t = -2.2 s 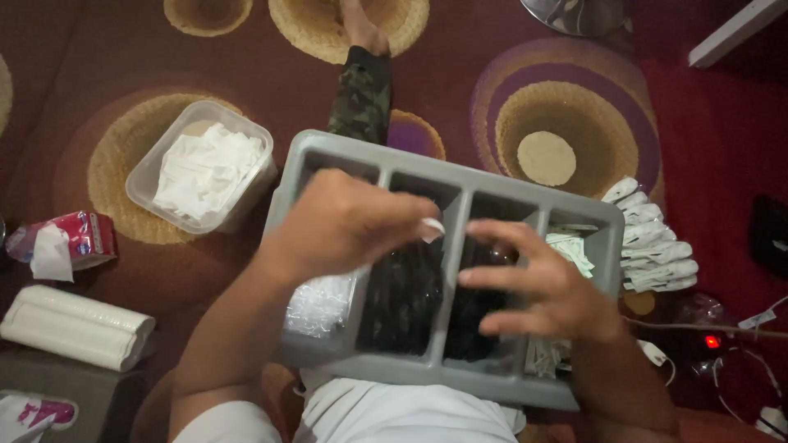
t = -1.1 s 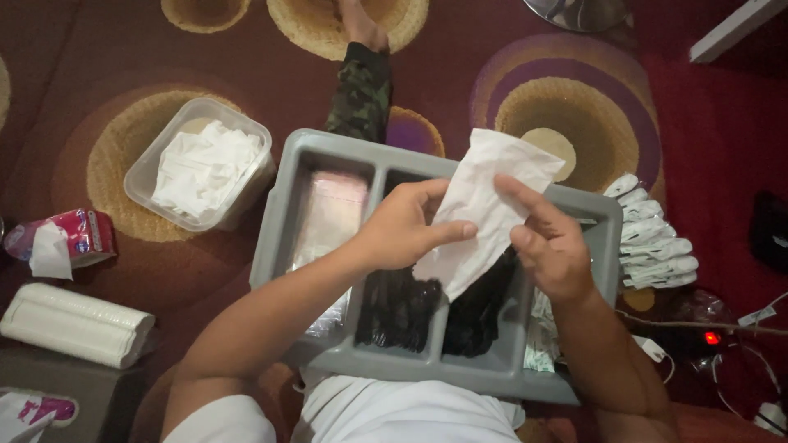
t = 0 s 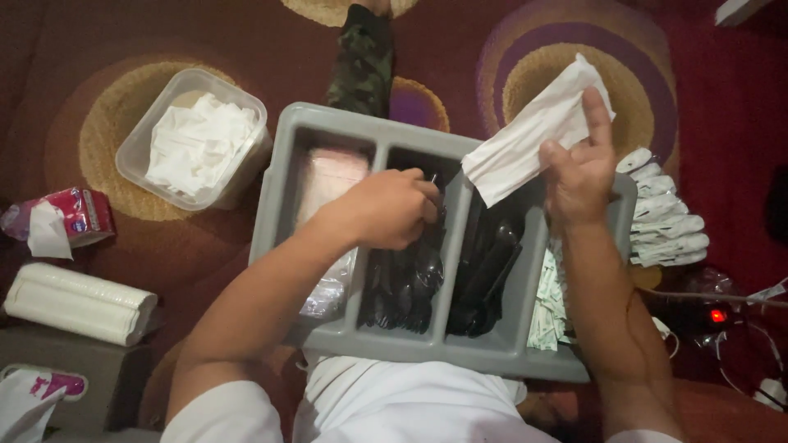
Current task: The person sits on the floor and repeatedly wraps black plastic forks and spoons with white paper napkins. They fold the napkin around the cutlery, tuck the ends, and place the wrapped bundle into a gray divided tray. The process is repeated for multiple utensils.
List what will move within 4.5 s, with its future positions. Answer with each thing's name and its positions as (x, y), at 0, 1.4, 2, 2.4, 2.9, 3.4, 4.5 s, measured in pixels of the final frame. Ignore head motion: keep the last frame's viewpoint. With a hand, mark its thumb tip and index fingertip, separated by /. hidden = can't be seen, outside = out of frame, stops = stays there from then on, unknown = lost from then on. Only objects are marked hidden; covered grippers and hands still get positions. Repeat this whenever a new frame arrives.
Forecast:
white paper napkin: (537, 130) (519, 143) (520, 143) (523, 135) (519, 144) (501, 155) (506, 143)
black plastic spork: hidden hidden (469, 167) (487, 175) (489, 198) (475, 211) (476, 189)
left hand: (422, 227)/(427, 225) (423, 232)/(434, 234) (449, 195)/(452, 175) (468, 208)/(472, 181) (482, 214)/(469, 182) (481, 210)/(479, 187) (468, 211)/(465, 172)
right hand: (535, 140)/(592, 91) (529, 150)/(561, 100) (539, 146)/(561, 102) (539, 173)/(570, 108) (519, 171)/(564, 110) (499, 182)/(534, 121) (498, 175)/(539, 118)

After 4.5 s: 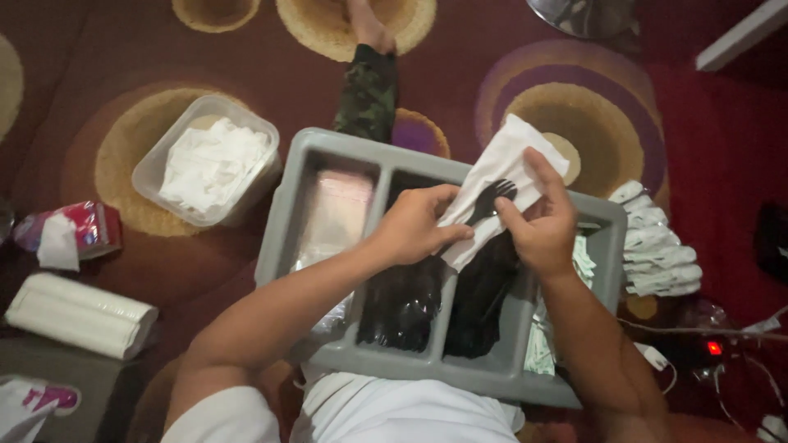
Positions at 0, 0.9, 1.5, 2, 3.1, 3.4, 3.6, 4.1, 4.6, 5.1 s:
white paper napkin: (505, 172) (488, 184) (473, 193) (476, 190) (469, 178) (471, 180) (474, 184) (481, 188) (461, 201) (468, 209)
black plastic spork: (477, 214) (467, 217) (446, 232) hidden hidden hidden hidden (453, 226) (452, 237) (448, 237)
left hand: (468, 234)/(467, 197) (468, 228)/(465, 193) (463, 218)/(454, 146) (459, 211)/(459, 147) (456, 201)/(430, 123) (455, 201)/(421, 126) (461, 208)/(429, 135) (466, 208)/(445, 143) (437, 170)/(434, 163) (454, 190)/(456, 188)
right hand: (497, 201)/(535, 151) (488, 210)/(498, 183) (478, 218)/(476, 215) (477, 227)/(470, 225) (492, 242)/(484, 235) (505, 243)/(514, 166) (498, 254)/(483, 181) (484, 238)/(474, 185) (475, 236)/(460, 203) (463, 244)/(455, 209)

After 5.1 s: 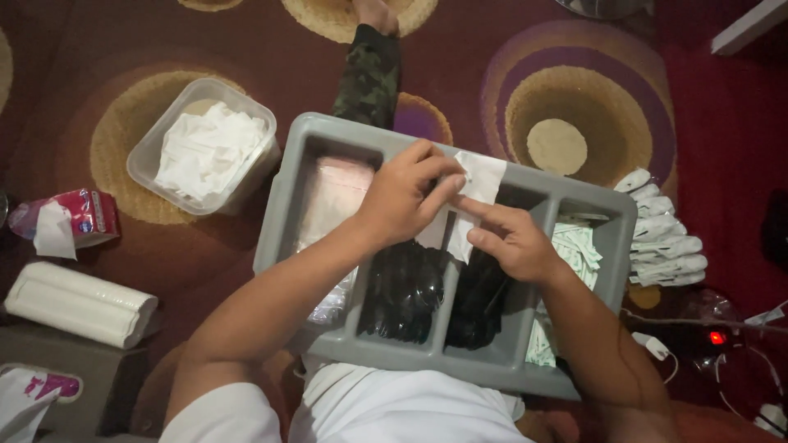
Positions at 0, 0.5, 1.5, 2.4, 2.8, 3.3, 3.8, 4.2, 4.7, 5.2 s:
white paper napkin: (472, 197) (465, 201) (482, 220) (468, 239) (488, 207) (492, 201) (498, 195) (494, 197) (488, 206) (469, 242)
black plastic spork: (451, 226) (449, 230) (460, 250) (454, 255) (466, 225) (471, 214) (488, 201) (483, 202) (477, 208) (471, 196)
left hand: (458, 177)/(460, 175) (452, 186)/(462, 176) (465, 209)/(482, 191) (470, 228)/(494, 180) (471, 216)/(466, 183) (460, 213)/(464, 194) (464, 218)/(466, 201) (462, 221)/(460, 206) (449, 215)/(450, 207) (445, 229)/(451, 216)
right hand: (466, 233)/(458, 197) (465, 235)/(451, 199) (497, 198)/(494, 181) (483, 219)/(491, 198) (505, 191)/(518, 177) (513, 180)/(530, 169) (523, 172)/(537, 166) (518, 177)/(533, 169) (513, 196)/(518, 166) (490, 251)/(457, 228)

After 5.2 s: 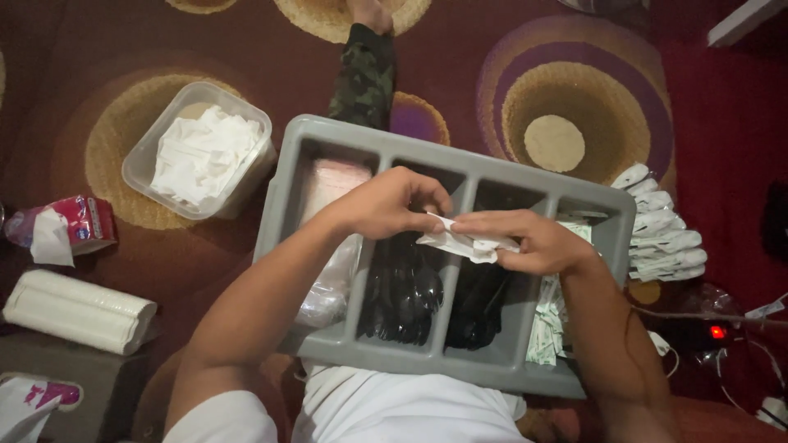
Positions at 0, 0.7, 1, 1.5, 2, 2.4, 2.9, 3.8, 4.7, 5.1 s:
white paper napkin: (468, 242) (460, 210) (467, 199) (469, 204) (471, 213) (470, 212) (458, 215) (458, 221) (467, 210) (471, 205)
black plastic spork: (468, 196) (458, 178) (454, 171) (450, 172) hidden hidden hidden hidden (460, 209) hidden
left hand: (443, 230)/(449, 217) (438, 192)/(445, 154) (434, 187)/(439, 133) (439, 180)/(446, 179) (445, 179)/(450, 179) (442, 176)/(446, 175) (430, 180)/(441, 183) (436, 201)/(432, 197) (430, 189)/(428, 194) (433, 193)/(427, 198)
right hand: (489, 251)/(455, 229) (492, 233)/(461, 205) (490, 223)/(465, 188) (486, 226)/(461, 189) (484, 233)/(457, 197) (478, 231)/(457, 195) (475, 240)/(448, 207) (477, 239)/(443, 211) (486, 225)/(463, 178) (494, 214)/(469, 196)

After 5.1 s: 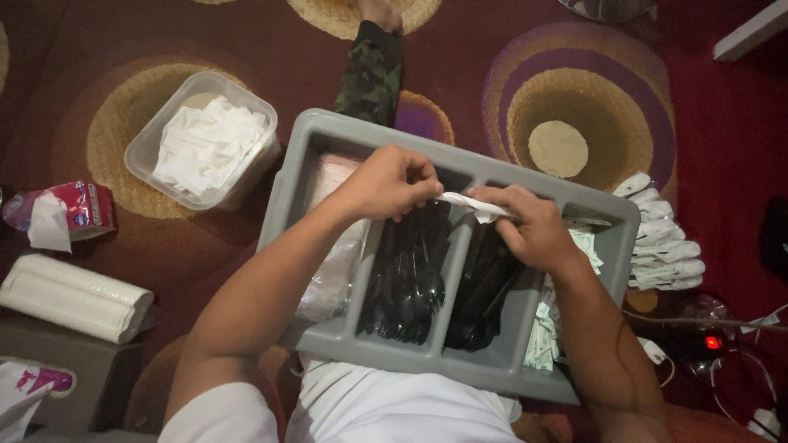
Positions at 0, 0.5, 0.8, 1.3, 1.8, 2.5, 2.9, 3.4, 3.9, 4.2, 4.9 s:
white paper napkin: (478, 206) (479, 205) (482, 202) (494, 198) (490, 198) (484, 207) (480, 212) (491, 203) (486, 200) (488, 218) (488, 216)
left hand: (440, 192)/(434, 197) (440, 190)/(437, 198) (442, 183)/(446, 188) (455, 208)/(469, 181) (454, 195)/(454, 190) (446, 193)/(448, 197) (445, 196)/(452, 196) (455, 202)/(456, 201) (460, 215)/(468, 158) (490, 244)/(474, 204) (472, 219)/(461, 215)
right hand: (500, 216)/(476, 197) (503, 209)/(477, 198) (508, 206)/(480, 194) (513, 204)/(487, 188) (511, 206)/(487, 189) (501, 201)/(481, 201) (496, 204)/(479, 208) (510, 203)/(489, 197) (509, 208)/(488, 193) (495, 221)/(471, 209) (490, 220)/(473, 197)

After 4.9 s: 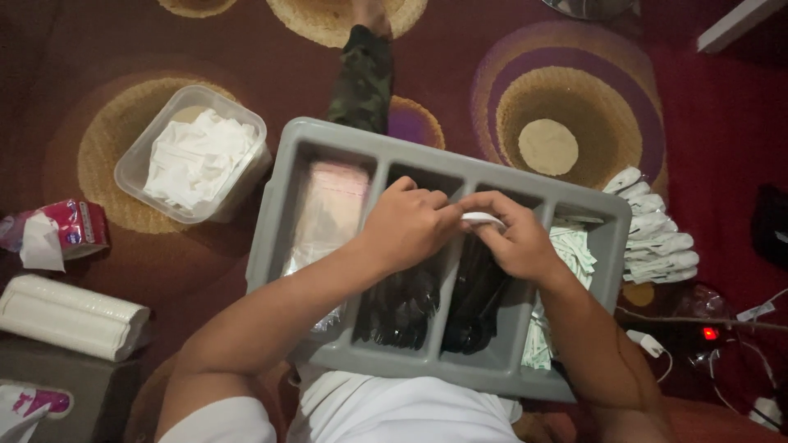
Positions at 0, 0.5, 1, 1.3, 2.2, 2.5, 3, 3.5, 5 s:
white paper napkin: (478, 219) (474, 223) (462, 219) (456, 220) (457, 220) (457, 220) (458, 220) (466, 217) (447, 222)
left hand: (461, 223)/(451, 219) (458, 247)/(446, 213) (396, 442)/(379, 410) outside/(371, 411) outside/(372, 418) outside/(405, 412) (434, 371)/(487, 320) (425, 237)/(443, 201) (420, 209)/(430, 219)
right hand: (480, 223)/(462, 201) (465, 230)/(464, 218) (472, 223)/(474, 210) (467, 222)/(469, 209) (466, 223)/(470, 215) (468, 221)/(470, 209) (469, 221)/(472, 212) (468, 218)/(472, 205) (460, 234)/(458, 229)

